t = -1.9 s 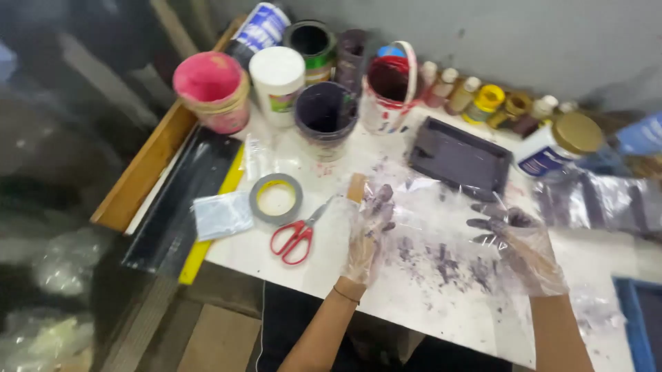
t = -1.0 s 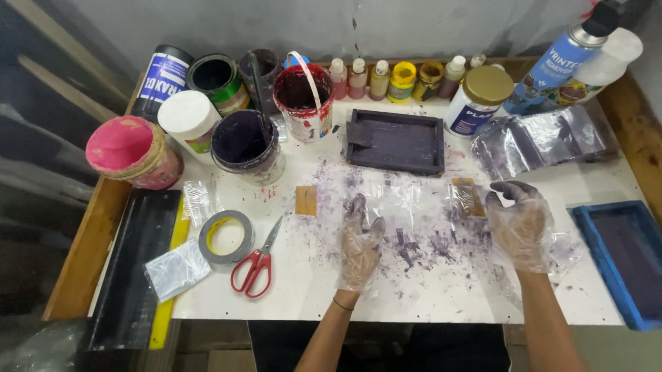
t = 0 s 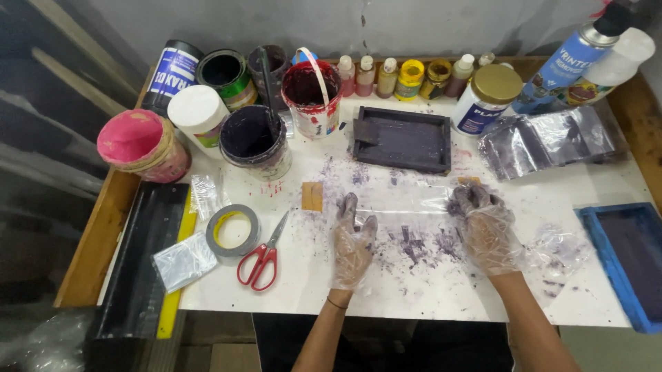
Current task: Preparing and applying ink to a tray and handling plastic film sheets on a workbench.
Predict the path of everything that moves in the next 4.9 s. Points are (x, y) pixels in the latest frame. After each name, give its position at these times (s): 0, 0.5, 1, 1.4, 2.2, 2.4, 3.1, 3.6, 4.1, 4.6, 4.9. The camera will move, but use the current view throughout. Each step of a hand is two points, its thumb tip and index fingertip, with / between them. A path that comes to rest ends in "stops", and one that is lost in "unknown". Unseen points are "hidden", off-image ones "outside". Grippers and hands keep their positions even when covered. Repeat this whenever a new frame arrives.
clear plastic film sheet: (409, 207) (385, 208) (385, 202) (386, 201) (373, 200) (366, 199) (360, 209) (387, 201) (379, 203) (367, 212) (367, 212)
dark ink-covered screen frame tray: (401, 141) (401, 141) (401, 141) (401, 141) (402, 140) (402, 141) (382, 165) (357, 199) stops
small ink-stained squeegee: (366, 131) (366, 131) (366, 131) (366, 131) (366, 131) (366, 131) (366, 131) (366, 131) (366, 131) (366, 131) (353, 161)
left hand: (376, 220)/(355, 195) (352, 217)/(340, 194) (340, 214)/(323, 193) (339, 217)/(340, 194) (324, 214)/(325, 186) (326, 215)/(328, 185) (328, 214)/(326, 191) (316, 211)/(318, 192) (315, 210)/(318, 194) (351, 214)/(328, 182) (365, 247)/(334, 190)
right hand: (460, 222)/(452, 191) (450, 216)/(446, 192) (448, 210)/(448, 192) (460, 212)/(462, 189) (422, 125)/(427, 118) (426, 118)/(425, 117) (409, 165)/(421, 160) (379, 214)/(388, 206) (379, 221)/(389, 211) (374, 182)/(368, 165) (359, 155)/(351, 147)

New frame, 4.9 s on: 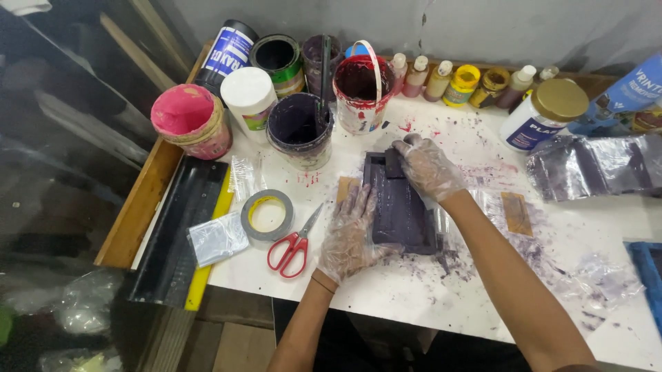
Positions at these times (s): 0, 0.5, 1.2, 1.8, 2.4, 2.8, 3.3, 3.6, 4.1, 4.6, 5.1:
clear plastic film sheet: (447, 217) (447, 217) (447, 217) (447, 217) (447, 217) (447, 217) (447, 217) (464, 213) (455, 213) (455, 212) (448, 213)
small ink-stained squeegee: (395, 162) (397, 168) (392, 172) (393, 225) (395, 204) (395, 158) stops
left hand: (403, 251)/(377, 189) (399, 252)/(376, 193) (398, 253)/(377, 193) (397, 253)/(376, 192) (391, 255)/(376, 194) (394, 257)/(377, 195) (397, 264)/(384, 198) (390, 262)/(384, 219) (386, 253)/(372, 232) (371, 246)/(370, 235) (361, 247)/(360, 238)
right hand: (403, 157)/(396, 148) (408, 165)/(402, 159) (405, 177)/(402, 176) (407, 232)/(409, 239) (405, 209)/(401, 198) (404, 159)/(394, 146) (438, 185)/(428, 178) (478, 224)/(477, 203) (480, 244)/(481, 212) (483, 242)/(479, 212) (486, 247)/(477, 219)

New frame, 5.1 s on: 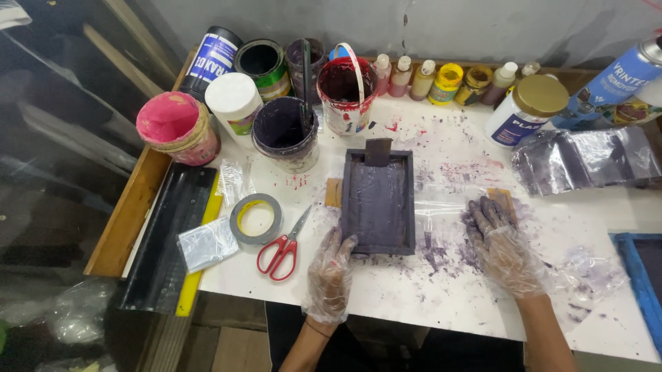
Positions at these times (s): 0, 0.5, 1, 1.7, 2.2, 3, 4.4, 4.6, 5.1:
clear plastic film sheet: (432, 207) (418, 206) (454, 207) (388, 202) stops
dark ink-covered screen frame tray: (378, 203) (344, 215) (401, 210) (438, 211) stops
small ink-stained squeegee: (378, 152) (378, 152) (378, 152) (378, 152) (378, 152) (378, 152) (435, 224) (437, 248) (432, 169)
left hand: (351, 244)/(350, 235) (317, 271)/(313, 259) (363, 266)/(372, 250) (405, 265)/(395, 236) (419, 264)/(391, 235) (410, 267)/(397, 236) (416, 262)/(407, 244) (415, 261)/(392, 234) (417, 269)/(393, 230)
right hand: (477, 240)/(466, 212) (476, 230)/(467, 210) (478, 236)/(480, 203) (482, 238)/(482, 205) (485, 237)/(482, 205) (479, 154)/(449, 169) (461, 231)/(438, 215) (481, 257)/(439, 239) (445, 163)/(433, 161)

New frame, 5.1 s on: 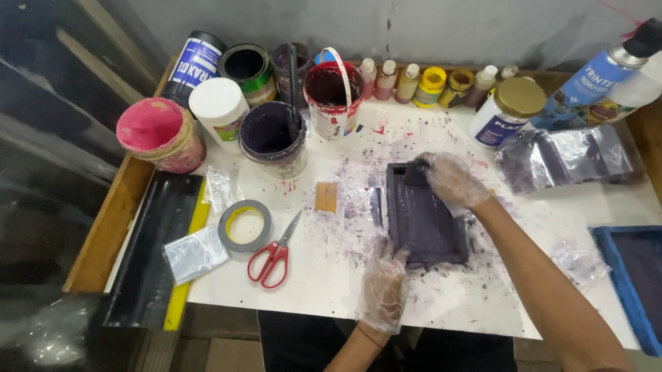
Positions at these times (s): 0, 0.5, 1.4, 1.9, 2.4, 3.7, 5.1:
clear plastic film sheet: (370, 205) (370, 205) (370, 205) (373, 206) (400, 210) (387, 212) (386, 210)
dark ink-covered screen frame tray: (426, 213) (425, 214) (427, 215) (426, 214) (468, 201) (440, 216) (444, 213)
small ink-stained squeegee: (416, 174) (414, 173) (414, 173) (414, 173) (414, 173) (414, 173) (444, 168)
left hand: (404, 274)/(379, 236) (407, 259)/(398, 251) (406, 265)/(401, 239) (359, 234)/(357, 207) (358, 228)/(351, 202) (336, 232)/(335, 207) (456, 295)/(460, 262)
right hand: (428, 168)/(416, 166) (464, 187)/(452, 176) (486, 240)/(481, 205) (453, 233)/(462, 232) (496, 221)/(504, 224) (468, 235)/(474, 238) (445, 159)/(446, 179)

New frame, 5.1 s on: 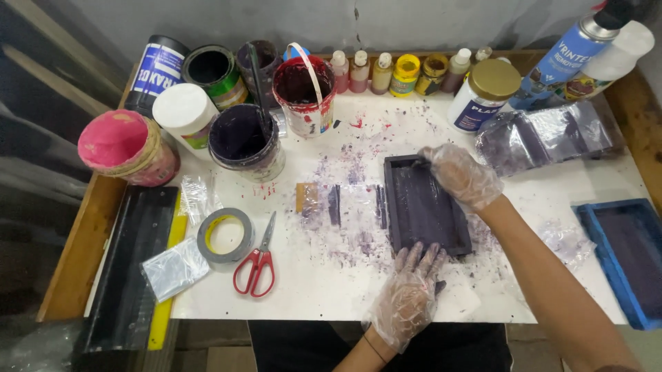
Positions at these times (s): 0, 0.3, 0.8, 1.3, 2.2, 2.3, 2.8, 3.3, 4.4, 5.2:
clear plastic film sheet: (369, 205) (369, 205) (369, 205) (369, 205) (369, 205) (369, 205) (369, 205) (365, 206) (367, 205) (349, 221)
dark ink-covered screen frame tray: (426, 206) (427, 206) (427, 206) (424, 207) (430, 209) (429, 208) (422, 208) (423, 207) (432, 204) (404, 151)
small ink-stained squeegee: (424, 159) (430, 195) (412, 164) (416, 196) (423, 185) (417, 168) (361, 134) stops
left hand: (445, 287)/(446, 253) (445, 284)/(446, 252) (445, 286)/(446, 253) (442, 281)/(444, 252) (447, 283)/(448, 251) (447, 283)/(447, 252) (365, 235)/(368, 214) (287, 194)/(283, 203) (311, 204)/(293, 186) (281, 232)/(265, 209)
right hand: (424, 150)/(427, 170) (443, 193)/(430, 182) (418, 158)/(416, 165) (441, 206)/(412, 190) (432, 181)/(418, 174) (425, 166)/(413, 158) (443, 186)/(446, 173) (448, 225)/(461, 217) (460, 221)/(469, 214) (450, 136)/(437, 132)

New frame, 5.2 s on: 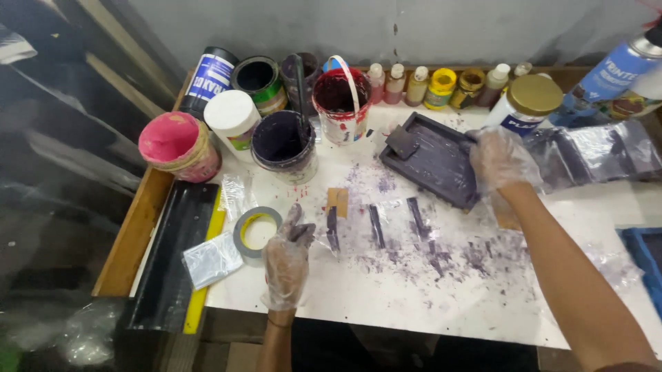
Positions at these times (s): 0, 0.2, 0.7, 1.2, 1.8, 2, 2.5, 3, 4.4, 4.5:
clear plastic film sheet: (376, 225) (375, 226) (374, 218) (374, 225) (384, 228) (422, 221) (603, 184) (607, 149) (599, 151) (599, 151)
dark ink-covered screen frame tray: (434, 160) (430, 152) (423, 146) stops
left hand: (312, 230)/(297, 207) (311, 233)/(299, 210) (319, 231)/(299, 205) (315, 240)/(295, 217) (310, 241)/(292, 221) (348, 229)/(330, 207) (513, 194)/(484, 173) (537, 159)/(504, 163) (487, 171)/(497, 154) (468, 194)/(473, 180)
right hand: (483, 148)/(470, 143) (462, 129)/(460, 130) (433, 129)/(427, 108) (430, 198)/(389, 193) (436, 210)/(434, 214) (494, 216)/(485, 209) outside outside outside (650, 211)/outside

